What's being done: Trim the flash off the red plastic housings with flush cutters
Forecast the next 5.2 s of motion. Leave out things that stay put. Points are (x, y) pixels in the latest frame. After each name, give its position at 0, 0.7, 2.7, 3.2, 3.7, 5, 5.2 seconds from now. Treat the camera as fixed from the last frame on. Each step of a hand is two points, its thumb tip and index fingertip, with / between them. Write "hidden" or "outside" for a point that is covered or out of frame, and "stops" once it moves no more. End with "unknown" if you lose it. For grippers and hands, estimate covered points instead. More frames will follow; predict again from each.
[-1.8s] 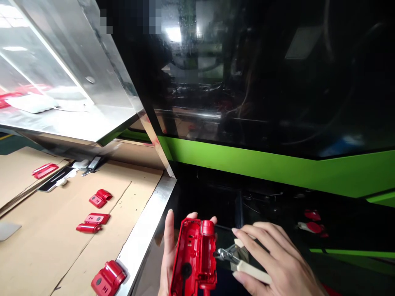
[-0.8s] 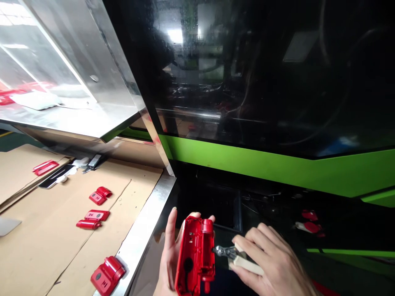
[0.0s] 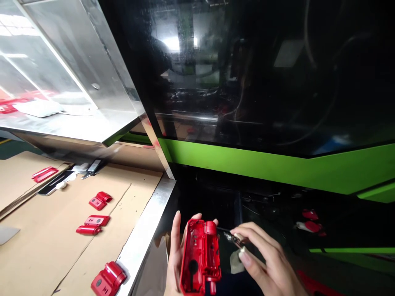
red plastic housing: (201, 257) hidden hidden hidden (182, 248) (196, 288) (197, 289)
flush cutters with cream handles: (238, 243) (225, 237) hidden hidden hidden (202, 274) (203, 275)
right hand: (242, 251)/(232, 236) (226, 241)/(221, 229) unknown

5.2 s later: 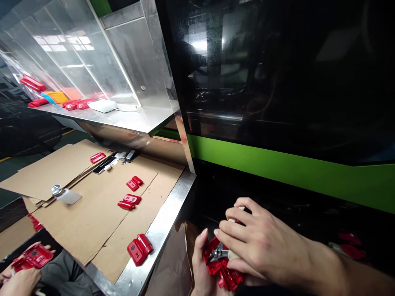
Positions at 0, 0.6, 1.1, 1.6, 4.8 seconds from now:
red plastic housing: (221, 263) (230, 274) (229, 259) (234, 231) (117, 216)
red plastic housing: (140, 249) (140, 249) (140, 249) (140, 249) (204, 241)
flush cutters with cream handles: (227, 252) (232, 257) (238, 254) (247, 254) (246, 227)
left hand: (211, 227)/(221, 232) (216, 231)/(217, 243) (212, 230)/(239, 229) (228, 247)/(232, 208) (123, 210)/(146, 200)
right hand: (223, 260)/(219, 237) (226, 261)/(236, 251) (234, 272)/(232, 240) (236, 251)/(243, 261) (247, 236)/(245, 216)

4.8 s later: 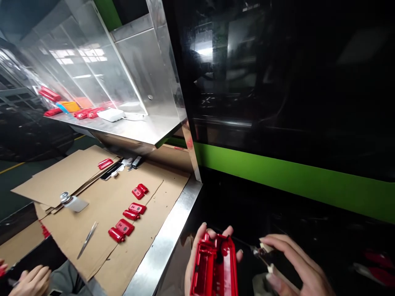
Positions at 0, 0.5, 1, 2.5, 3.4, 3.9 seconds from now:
red plastic housing: (215, 266) (229, 279) (233, 282) (229, 273) (238, 274) (242, 267)
flush cutters with cream handles: (265, 256) (246, 281) (249, 284) (246, 291) (257, 294) outside
left hand: (127, 228)/(152, 214) (220, 258)/(219, 240) (230, 278)/(222, 240) (199, 243)/(238, 227) (212, 243)/(244, 231) (228, 256)/(240, 228)
right hand: (268, 269)/(263, 241) (243, 295)/(247, 257) (251, 283)/(248, 266) outside/(237, 267) outside/(254, 278) outside

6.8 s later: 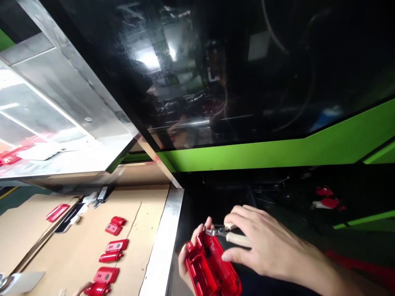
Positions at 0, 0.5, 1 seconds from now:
flush cutters with cream handles: (227, 233) (232, 236) (243, 205)
right hand: (223, 250)/(227, 234) (229, 232)/(227, 237) (251, 209)/(245, 211)

